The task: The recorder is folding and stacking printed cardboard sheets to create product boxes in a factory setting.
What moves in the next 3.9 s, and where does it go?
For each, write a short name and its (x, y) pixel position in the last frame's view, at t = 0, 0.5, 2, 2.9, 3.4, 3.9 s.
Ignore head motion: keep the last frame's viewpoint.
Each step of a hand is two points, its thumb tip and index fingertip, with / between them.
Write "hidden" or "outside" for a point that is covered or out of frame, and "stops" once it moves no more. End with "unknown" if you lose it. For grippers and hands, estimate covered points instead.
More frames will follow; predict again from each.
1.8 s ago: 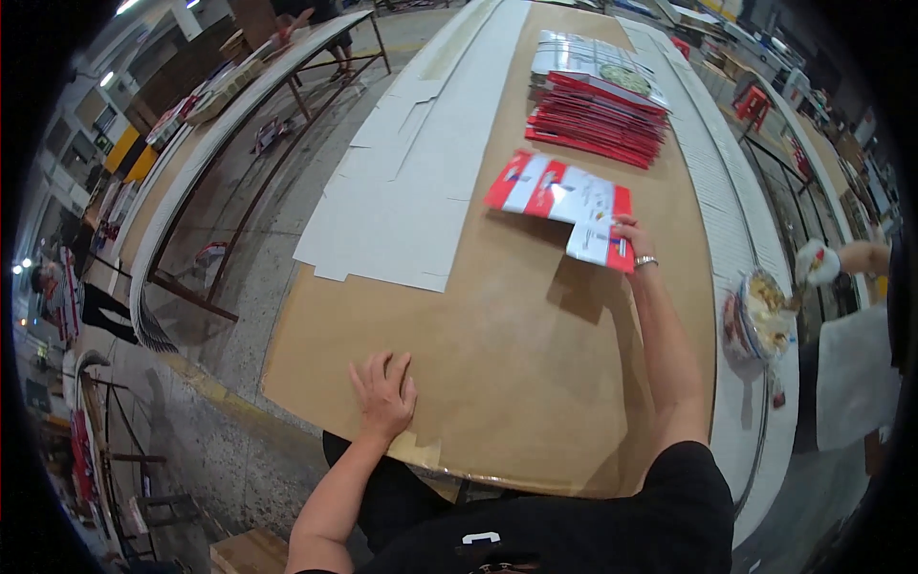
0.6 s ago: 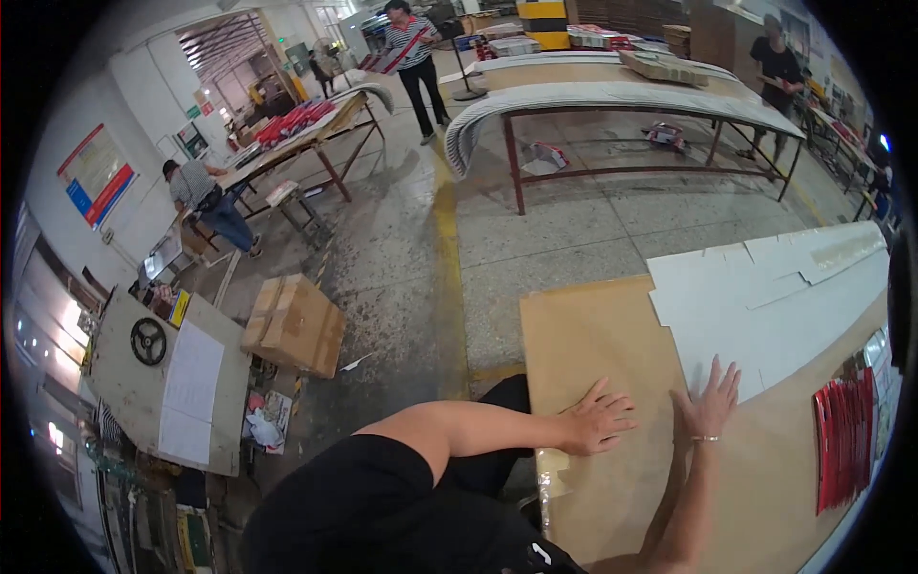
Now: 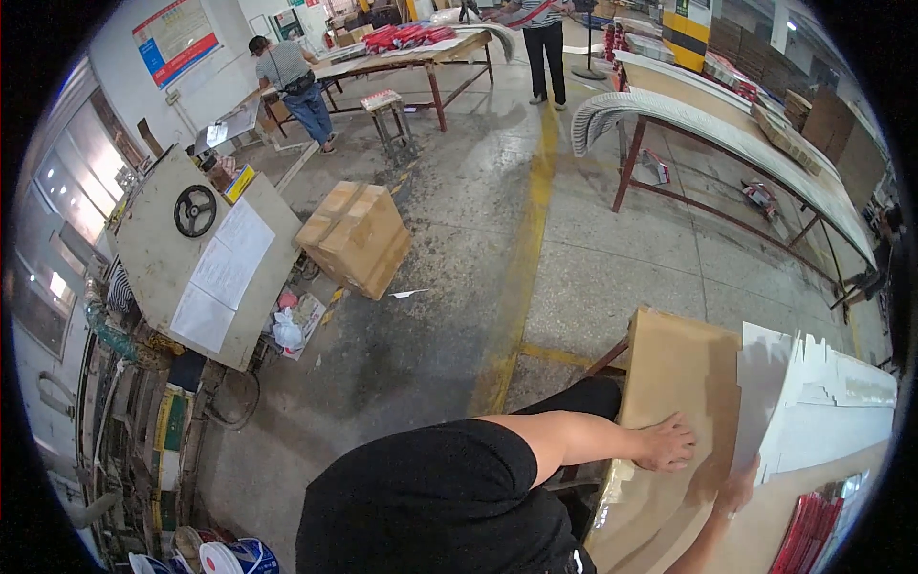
red and white printed cardboard box sheet: (782, 402) (624, 549) (618, 567) outside outside outside
left hand: (677, 470)/(685, 460) (652, 525)/(671, 515) (558, 568)/(598, 573) outside outside outside
right hand: (736, 468)/(758, 453) outside outside outside outside outside

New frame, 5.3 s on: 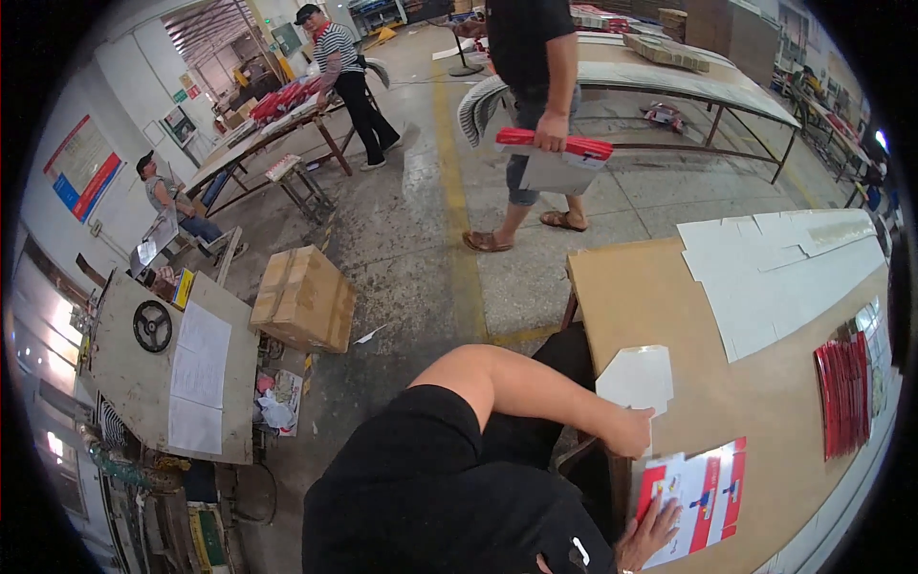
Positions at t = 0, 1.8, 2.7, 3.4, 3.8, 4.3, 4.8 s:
red and white printed cardboard box sheet: (680, 494) (683, 479) (688, 499) (688, 502) (680, 503) (672, 497) (782, 462)
left hand: (616, 454)/(620, 452) (630, 381)/(640, 381) (622, 446)/(659, 443) (629, 465)/(662, 449) (642, 479)/(669, 463) (658, 455)/(676, 431) (643, 386)/(663, 367)
right hand: (634, 521)/(659, 502) (618, 515)/(643, 494) (615, 516)/(627, 490) (615, 507)/(637, 485) (619, 516)/(638, 494) (619, 524)/(630, 498) (753, 518)/(758, 512)

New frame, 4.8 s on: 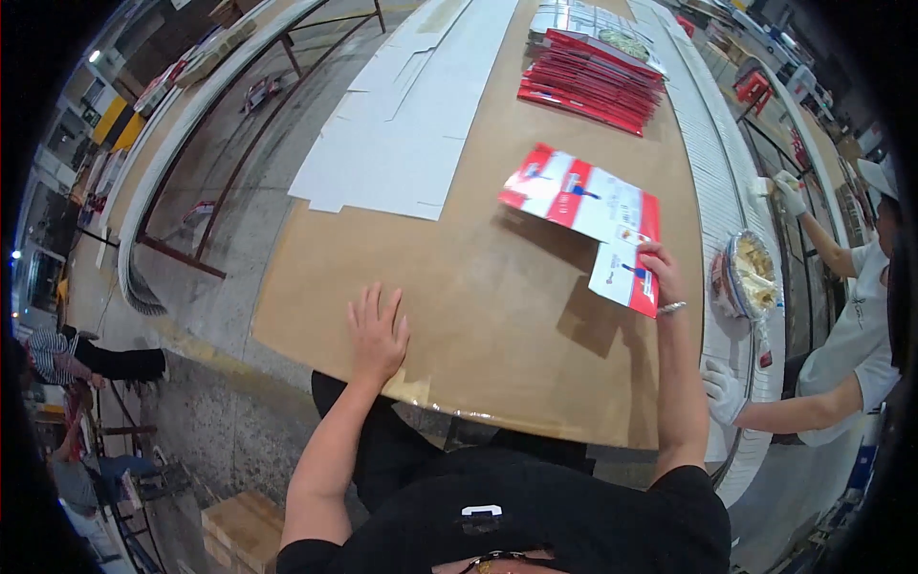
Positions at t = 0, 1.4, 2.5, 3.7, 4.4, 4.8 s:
red and white printed cardboard box sheet: (595, 212) (557, 136) stops
red and white printed cardboard box sheet: (390, 141) (390, 141) (391, 150) (518, 367) (528, 356) (543, 372)
left hand: (405, 323)/(399, 292) (419, 315)/(407, 285) (397, 286)/(386, 263) (498, 431)/(519, 375) (545, 389)/(533, 376) (499, 402)/(523, 384)
right hand: (642, 257)/(640, 248) (417, 215)/(400, 175) (513, 248)/(501, 217) (593, 434)/(592, 398) (611, 376)/(637, 351) (557, 410)/(558, 399)

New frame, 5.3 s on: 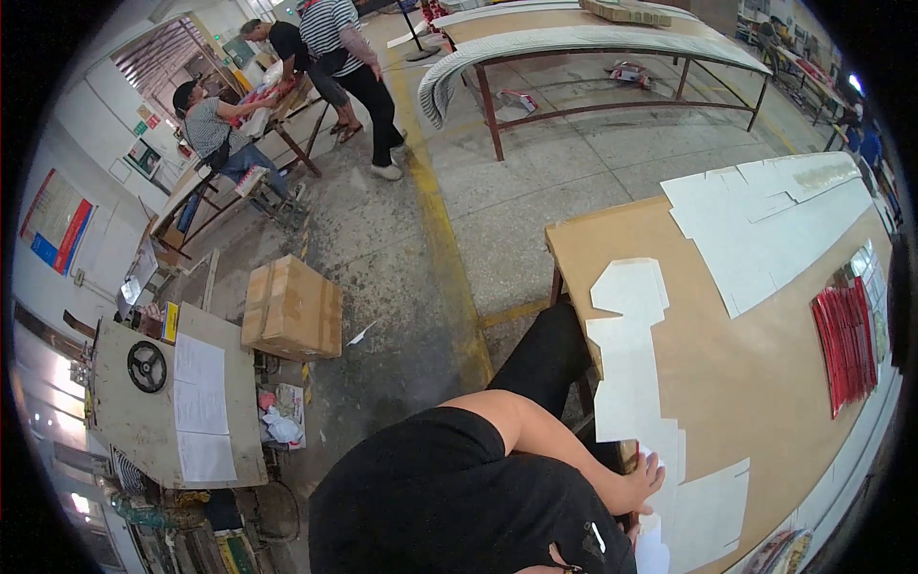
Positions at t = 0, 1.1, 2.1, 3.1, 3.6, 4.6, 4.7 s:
red and white printed cardboard box sheet: (677, 491) (686, 456) (692, 457) (704, 457) (701, 456) (737, 450) (746, 447)
left hand: (632, 513)/(652, 509) (602, 407)/(629, 403) (596, 416)/(623, 408) (621, 419)/(653, 408) (622, 422)/(652, 415) (686, 366)/(700, 336) (675, 353)/(689, 324)
right hand: (651, 520)/(658, 515) (621, 470)/(646, 444) (630, 471)/(655, 457) (628, 474)/(641, 450) (621, 474)/(633, 451) (670, 483)/(688, 467) (691, 487)/(710, 474)

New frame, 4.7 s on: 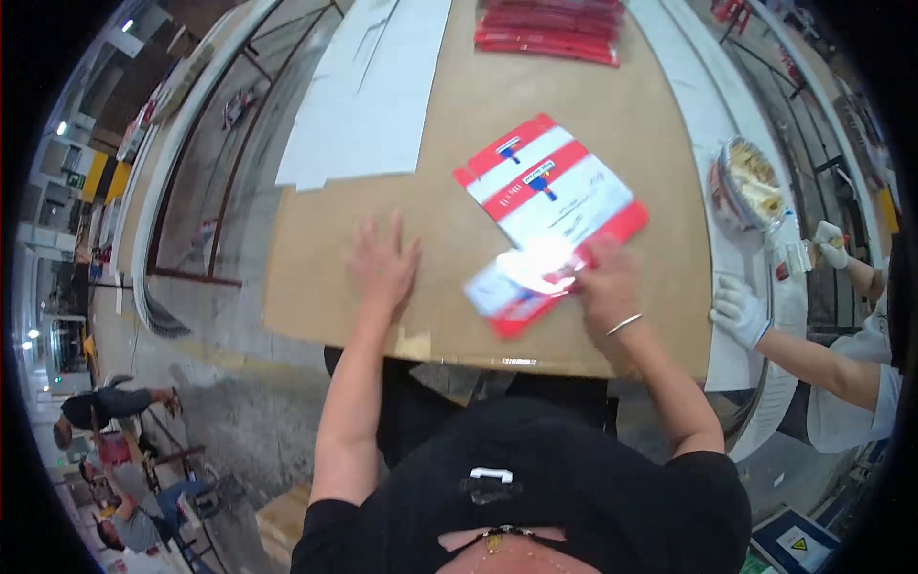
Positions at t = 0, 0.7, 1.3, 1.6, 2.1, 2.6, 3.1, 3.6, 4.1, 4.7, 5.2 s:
red and white printed cardboard box sheet: (549, 215) (570, 67) (537, 56) stops
red and white printed cardboard box sheet: (359, 108) (359, 108) (359, 108) (359, 108) (348, 112) (361, 137) (422, 290) (507, 310) (519, 312) (525, 322) (563, 320)
left hand: (422, 245)/(402, 215) (395, 269)/(386, 239) (406, 263)/(395, 233) (392, 252)/(379, 228) unknown
right hand: (580, 277)/(577, 250) (574, 68)/(583, 70) (508, 97)/(518, 71) (429, 192)/(424, 150) (405, 169)/(400, 144) (491, 175)/(474, 159) (556, 289)/(531, 265) (590, 360)/(566, 346) (614, 356)/(631, 316) (561, 351)/(558, 346) (595, 336)/(581, 348)

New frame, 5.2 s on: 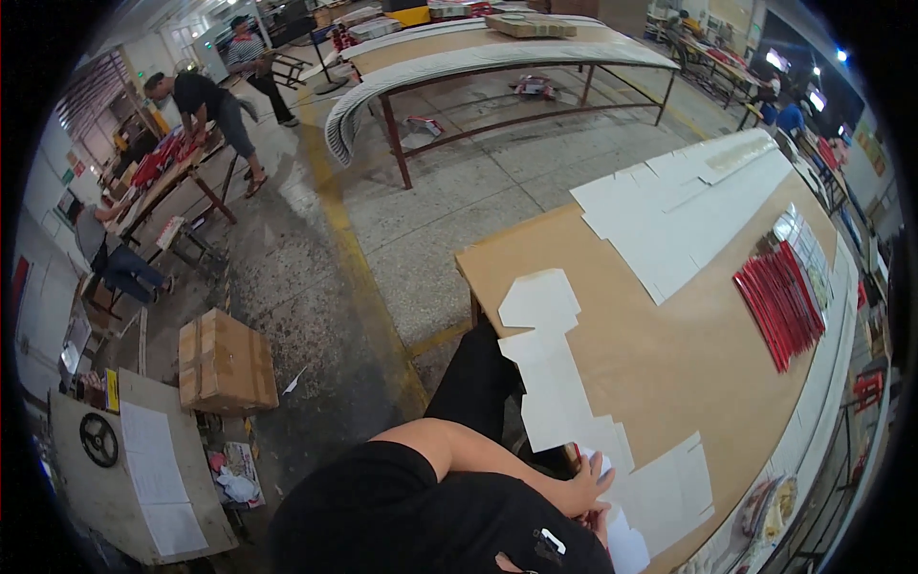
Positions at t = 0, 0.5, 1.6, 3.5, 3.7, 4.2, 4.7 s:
red and white printed cardboard box sheet: (631, 481) (637, 415) (648, 445) (661, 449) (666, 446) (733, 400) (756, 345)
left hand: (582, 510)/(608, 504) (581, 492)/(593, 477) (568, 395)/(569, 368) (578, 428)/(607, 412) (597, 424)/(621, 403) (565, 334)/(575, 307) (566, 343)/(578, 317)
right hand: (611, 509)/(592, 507) (608, 472)/(631, 449) (589, 479)/(610, 456) (582, 472)/(599, 446) (580, 472)/(597, 447) (728, 454)/(736, 441) (758, 341)/(760, 351)

